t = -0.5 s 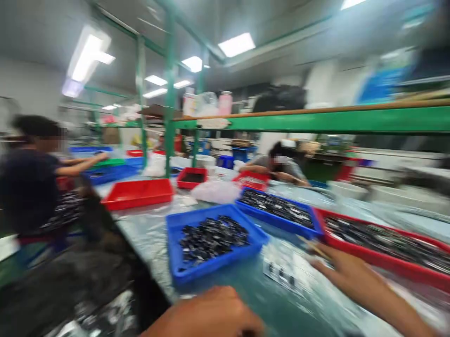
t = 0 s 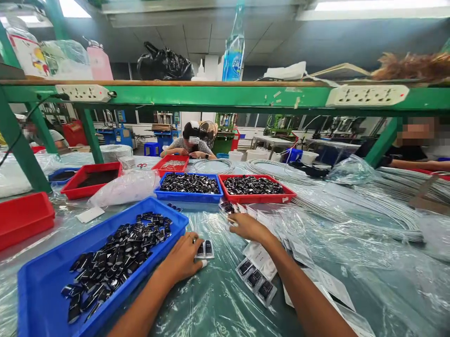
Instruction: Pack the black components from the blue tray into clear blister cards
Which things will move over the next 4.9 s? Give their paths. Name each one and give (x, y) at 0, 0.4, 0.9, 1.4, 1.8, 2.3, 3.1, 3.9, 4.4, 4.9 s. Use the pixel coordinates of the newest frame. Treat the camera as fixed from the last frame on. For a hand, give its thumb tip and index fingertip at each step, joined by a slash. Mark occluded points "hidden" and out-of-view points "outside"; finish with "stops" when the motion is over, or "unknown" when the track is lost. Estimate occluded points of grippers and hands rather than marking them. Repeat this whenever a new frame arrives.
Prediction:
three-cell blister card: (202, 249) (200, 248) (205, 254) (204, 256) (203, 259) (196, 262) (193, 264) (189, 263) (188, 268) (192, 256)
thin wooden stick: (234, 209) (226, 202) (228, 217) (226, 222) (225, 226) (215, 223) (216, 222) (208, 224) (203, 226) hidden
left hand: (202, 259)/(206, 243) (200, 248)/(202, 254) (206, 261)/(201, 247) (207, 270)/(206, 249) (206, 270)/(205, 253) (196, 273)/(194, 254) (194, 275)/(192, 254) (193, 274)/(193, 256) (194, 277)/(193, 256) (184, 269)/(190, 248)
right hand: (232, 227)/(228, 224) (217, 205)/(213, 215) (211, 213)/(206, 227) (212, 216)/(208, 232) (206, 226)/(212, 245) (196, 219)/(196, 238) (194, 221)/(197, 241) unknown

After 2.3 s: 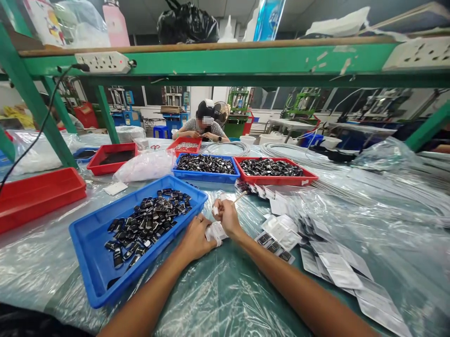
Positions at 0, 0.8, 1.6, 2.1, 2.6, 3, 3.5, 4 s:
three-cell blister card: (217, 232) (214, 233) (211, 233) (211, 236) (214, 226) (221, 222) (211, 216) (210, 210)
thin wooden stick: (238, 198) (240, 196) (231, 198) (226, 199) hidden hidden hidden hidden
left hand: (217, 241)/(214, 226) (215, 242)/(212, 226) (215, 242)/(213, 227) (216, 244)/(213, 228) (207, 237)/(212, 220) (215, 218)/(219, 220) (209, 215)/(205, 213) (208, 216)/(207, 216)

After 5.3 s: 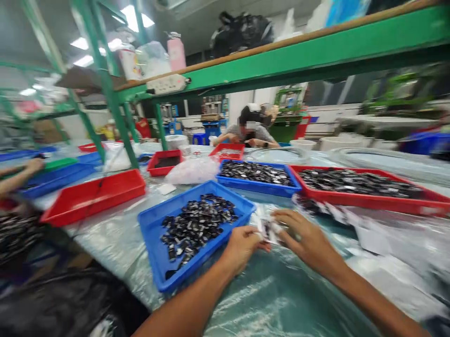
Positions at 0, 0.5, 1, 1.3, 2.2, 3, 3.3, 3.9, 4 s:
three-cell blister card: (267, 227) (268, 227) (269, 227) (268, 234) (261, 235) (263, 232) (264, 238) (260, 238) (260, 237)

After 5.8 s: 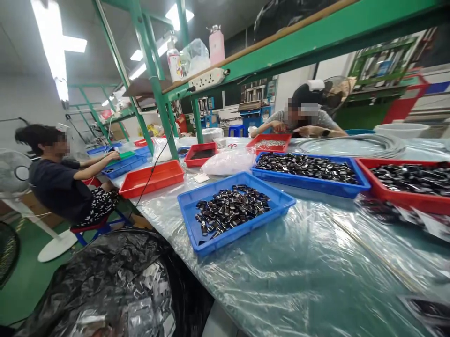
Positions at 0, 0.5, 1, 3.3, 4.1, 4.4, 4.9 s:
three-cell blister card: outside outside outside (304, 264) (295, 266) (293, 254) (227, 203)
thin wooden stick: (371, 252) (375, 238) (381, 216) hidden (350, 232) (316, 227) (338, 238)

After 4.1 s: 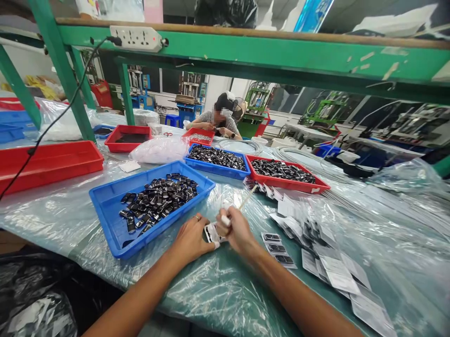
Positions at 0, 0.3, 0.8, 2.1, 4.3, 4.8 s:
three-cell blister card: (214, 233) (213, 224) (164, 192) (146, 191) hidden hidden
three-cell blister card: (278, 250) (278, 250) (278, 250) (278, 250) (282, 253) (226, 253)
thin wooden stick: (245, 200) (228, 200) (239, 205) (239, 205) (273, 241) (240, 301)
left hand: (214, 240)/(212, 226) (203, 227)/(205, 212) (165, 194)/(162, 191) (147, 191)/(143, 184) unknown
right hand: (222, 203)/(227, 218) (239, 200)/(238, 193) (165, 198)/(157, 183) (161, 193)/(149, 180) (293, 255)/(272, 235) (241, 285)/(231, 277)

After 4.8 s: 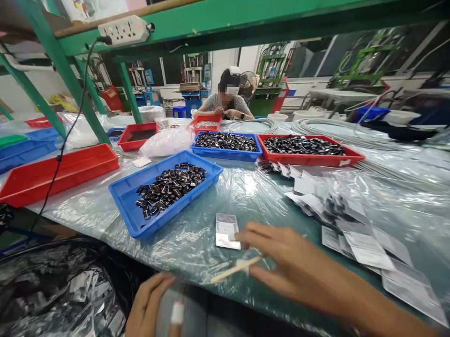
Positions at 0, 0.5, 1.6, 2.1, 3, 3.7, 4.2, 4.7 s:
three-cell blister card: (227, 230) (228, 220) (217, 226) (216, 226) (220, 225) (184, 204) (155, 185) (134, 180)
thin wooden stick: (236, 270) (255, 174) (234, 190) (226, 193) hidden (215, 183) stops
left hand: (169, 297)/(172, 276) (227, 232)/(224, 211) (219, 232)/(216, 219) (218, 232)/(213, 221) (207, 235)/(210, 214) (193, 208)/(191, 207) (163, 189)/(163, 187) (141, 185)/(140, 181)
right hand: (243, 258)/(233, 252) (233, 176)/(236, 196) (216, 189)/(225, 211) (213, 196)/(228, 217) (228, 189)/(234, 203) (194, 209)/(190, 196) (177, 189)/(166, 177) (172, 175)/(170, 170)

